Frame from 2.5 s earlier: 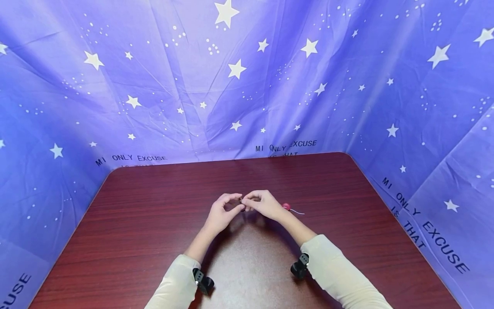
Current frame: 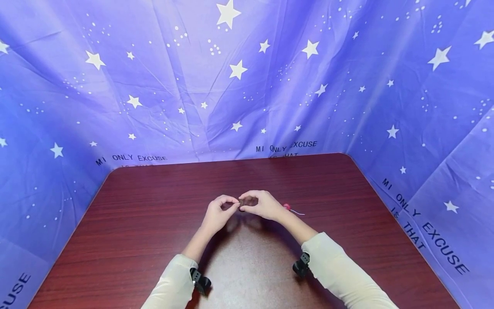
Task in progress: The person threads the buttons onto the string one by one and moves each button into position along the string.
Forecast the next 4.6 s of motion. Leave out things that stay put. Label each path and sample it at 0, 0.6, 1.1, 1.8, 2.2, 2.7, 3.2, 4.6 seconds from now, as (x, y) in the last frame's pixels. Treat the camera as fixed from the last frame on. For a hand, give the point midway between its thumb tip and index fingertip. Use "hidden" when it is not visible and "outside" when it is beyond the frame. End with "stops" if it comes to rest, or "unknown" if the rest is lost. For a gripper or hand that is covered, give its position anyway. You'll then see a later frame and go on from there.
thin white string: (296, 213) (243, 204) (245, 205) (248, 206) (249, 208) (249, 208) (249, 210) (297, 213)
gray button: (242, 203) (248, 204) (253, 205) (257, 206) (258, 208) (258, 209) (255, 212) hidden
right hand: (243, 206) (250, 207) (255, 208) (259, 210) (260, 211) (261, 212) (261, 211) (244, 207)

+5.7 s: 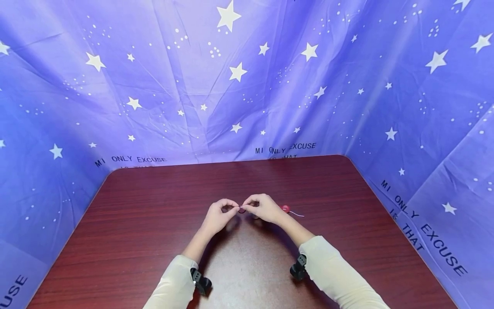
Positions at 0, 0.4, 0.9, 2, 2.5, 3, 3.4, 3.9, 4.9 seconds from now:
dark magenta button: (242, 210) (242, 209) (241, 208) (238, 207) (232, 205) (231, 203) (232, 204) (236, 204) (240, 204)

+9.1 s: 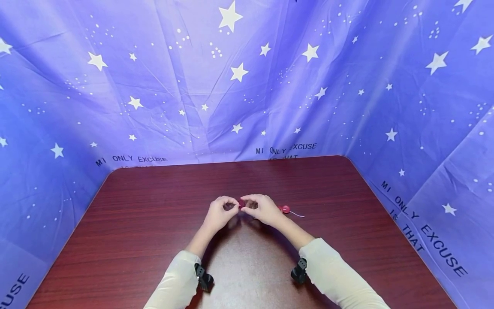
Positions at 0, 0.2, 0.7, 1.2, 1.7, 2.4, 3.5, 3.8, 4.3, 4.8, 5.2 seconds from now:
thin white string: (296, 215) (296, 214) (240, 205) (241, 207) (241, 209) (241, 210) (241, 211) (241, 212) (242, 212) (259, 212) (259, 212)
dark magenta button: (242, 203) (243, 203) (246, 204) (247, 208) (249, 210) stops
left hand: (240, 208) (241, 207) (239, 207) (238, 207) (236, 209) (234, 212) (233, 212) (234, 214) (233, 214) (230, 214) (228, 215)
right hand: (245, 206) (244, 206) (247, 207) (250, 211) (252, 212) (252, 213) (252, 214) (251, 214) (258, 207) (287, 203) (294, 211)

